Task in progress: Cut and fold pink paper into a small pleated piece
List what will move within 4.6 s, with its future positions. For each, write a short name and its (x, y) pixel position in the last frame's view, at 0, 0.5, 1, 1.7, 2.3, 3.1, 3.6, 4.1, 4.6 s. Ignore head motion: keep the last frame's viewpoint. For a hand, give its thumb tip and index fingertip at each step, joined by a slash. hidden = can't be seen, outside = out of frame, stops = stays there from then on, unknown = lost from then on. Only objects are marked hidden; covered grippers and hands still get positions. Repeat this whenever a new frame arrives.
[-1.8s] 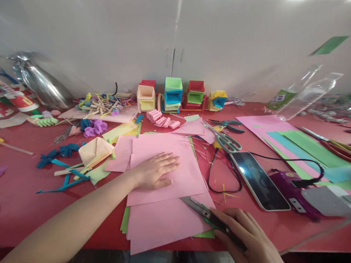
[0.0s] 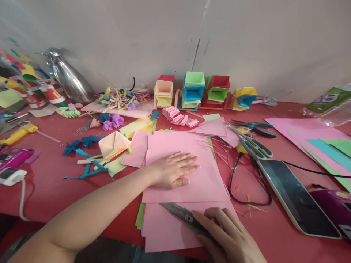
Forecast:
green and black utility knife: (191, 221) (190, 221) (186, 220) (185, 220) (183, 219) (179, 218) (167, 228) (242, 158) (258, 168)
left hand: (190, 183)/(199, 167) (190, 183)/(199, 167) (190, 183)/(199, 167) (190, 182)/(199, 167) (190, 182)/(199, 167) (190, 183)/(199, 167) (190, 182)/(199, 166) (173, 151)/(177, 141) (171, 166)/(169, 154)
right hand: (202, 231)/(191, 213) (201, 232)/(190, 215) (199, 231)/(188, 215) (196, 230)/(186, 214) (193, 231)/(182, 213) (188, 228)/(178, 215) (184, 239)/(170, 223) (238, 161)/(238, 150) (189, 159)/(194, 150)

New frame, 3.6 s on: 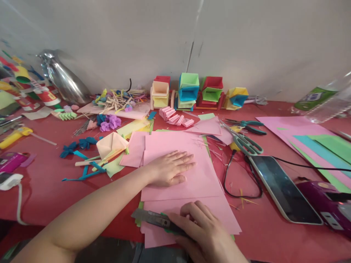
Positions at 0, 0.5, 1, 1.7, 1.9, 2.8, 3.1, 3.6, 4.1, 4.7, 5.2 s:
green and black utility knife: (166, 223) (230, 154) (241, 164) stops
folded pink paper sheet: (178, 167) (180, 169) (179, 169) (189, 135) (184, 137) (187, 135) (185, 139) (186, 139) (183, 146) (174, 148) (183, 161)
left hand: (186, 179)/(195, 164) (170, 150)/(174, 140) (168, 165)/(166, 154) (155, 130)/(169, 131) (168, 132)/(168, 131) (173, 138)/(175, 137) (176, 140)/(176, 139) (173, 138)/(175, 141) (170, 137)/(172, 137) (164, 135)/(164, 138) (166, 142)/(160, 137)
right hand: (182, 233)/(168, 218) (231, 157)/(231, 148) (186, 158)/(190, 149) (213, 133)/(209, 137) (208, 136)/(204, 138) (204, 137)/(200, 137) (201, 138)/(201, 140) (204, 135)/(200, 139) (201, 139)/(196, 138) (191, 155)/(195, 132) (202, 180)/(183, 168)

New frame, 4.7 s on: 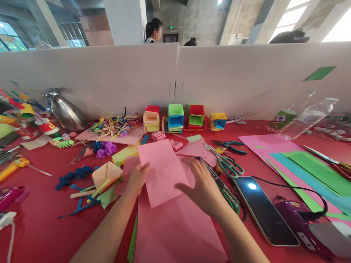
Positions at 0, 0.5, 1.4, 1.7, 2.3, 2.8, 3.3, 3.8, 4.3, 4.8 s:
folded pink paper sheet: (163, 172) (169, 188) (162, 198) (160, 199) (163, 202) (162, 202) (163, 202) (168, 213) (167, 206) (167, 207)
left hand: (153, 162)/(154, 163) (154, 170)/(150, 163) (150, 215)/(151, 200) (150, 218)/(155, 206) (155, 215)/(153, 219) (166, 236)/(178, 217) (176, 251)/(180, 215) (151, 235)/(160, 236) (156, 230)/(162, 228) (155, 227)/(164, 225)
right hand: (176, 183)/(178, 160) (185, 208)/(168, 197) (184, 210)/(183, 201) (185, 216)/(186, 211) (192, 215)/(194, 219) (193, 216)/(184, 207) (197, 215)/(185, 206) (200, 232)/(196, 234) (201, 224)/(200, 229) (204, 224)/(198, 224)

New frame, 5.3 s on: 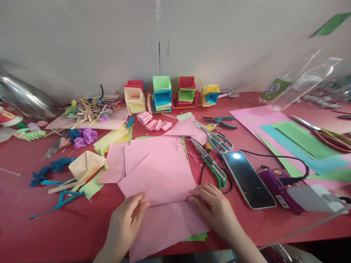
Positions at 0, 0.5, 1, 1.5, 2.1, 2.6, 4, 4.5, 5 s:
left hand: (146, 203)/(148, 196) (147, 191)/(143, 178) (147, 210)/(155, 212) (142, 197)/(150, 185) (169, 224)/(177, 198) (171, 225)/(176, 197) (165, 222)/(175, 198) (168, 220)/(178, 199) (175, 226)/(185, 204)
right hand: (191, 196)/(189, 196) (189, 192)/(190, 193) (192, 206)/(190, 207) (189, 188)/(193, 192) (190, 187)/(194, 193) (189, 187)/(194, 193) (200, 196)/(199, 200) stops

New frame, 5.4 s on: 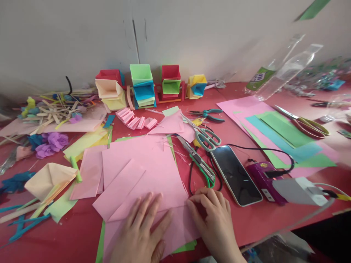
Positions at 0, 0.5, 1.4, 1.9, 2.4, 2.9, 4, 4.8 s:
left hand: (167, 240)/(175, 210) (164, 237)/(172, 207) (165, 236)/(171, 208) (161, 234)/(170, 208) (166, 238)/(171, 207) (159, 237)/(171, 208) (160, 236)/(167, 204) (122, 207)/(120, 196)
right hand: (191, 200)/(190, 202) (194, 218)/(182, 208) (191, 225)/(178, 211) (190, 230)/(170, 211) (199, 227)/(180, 212) (187, 228)/(170, 209) (162, 182)/(159, 179) (157, 192)/(151, 186)

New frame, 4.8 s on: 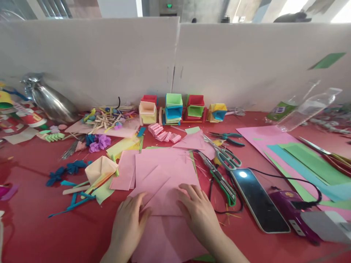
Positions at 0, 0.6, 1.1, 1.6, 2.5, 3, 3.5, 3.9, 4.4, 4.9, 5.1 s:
left hand: (149, 205)/(146, 196) (148, 206)/(147, 195) (149, 207)/(153, 192) (164, 244)/(171, 212) (171, 241)/(171, 215) (174, 258)/(172, 215) outside/(186, 216) (183, 258)/(185, 218) (167, 209)/(160, 180) (185, 255)/(189, 218) (184, 255)/(188, 217)
right hand: (180, 199)/(175, 192) (163, 229)/(158, 218) (171, 236)/(164, 217) (166, 232)/(165, 222) (184, 234)/(175, 219) (221, 228)/(213, 213) (207, 238)/(197, 223) (211, 218)/(210, 217) (209, 216)/(212, 225) (207, 217)/(202, 213) (210, 229)/(201, 221)

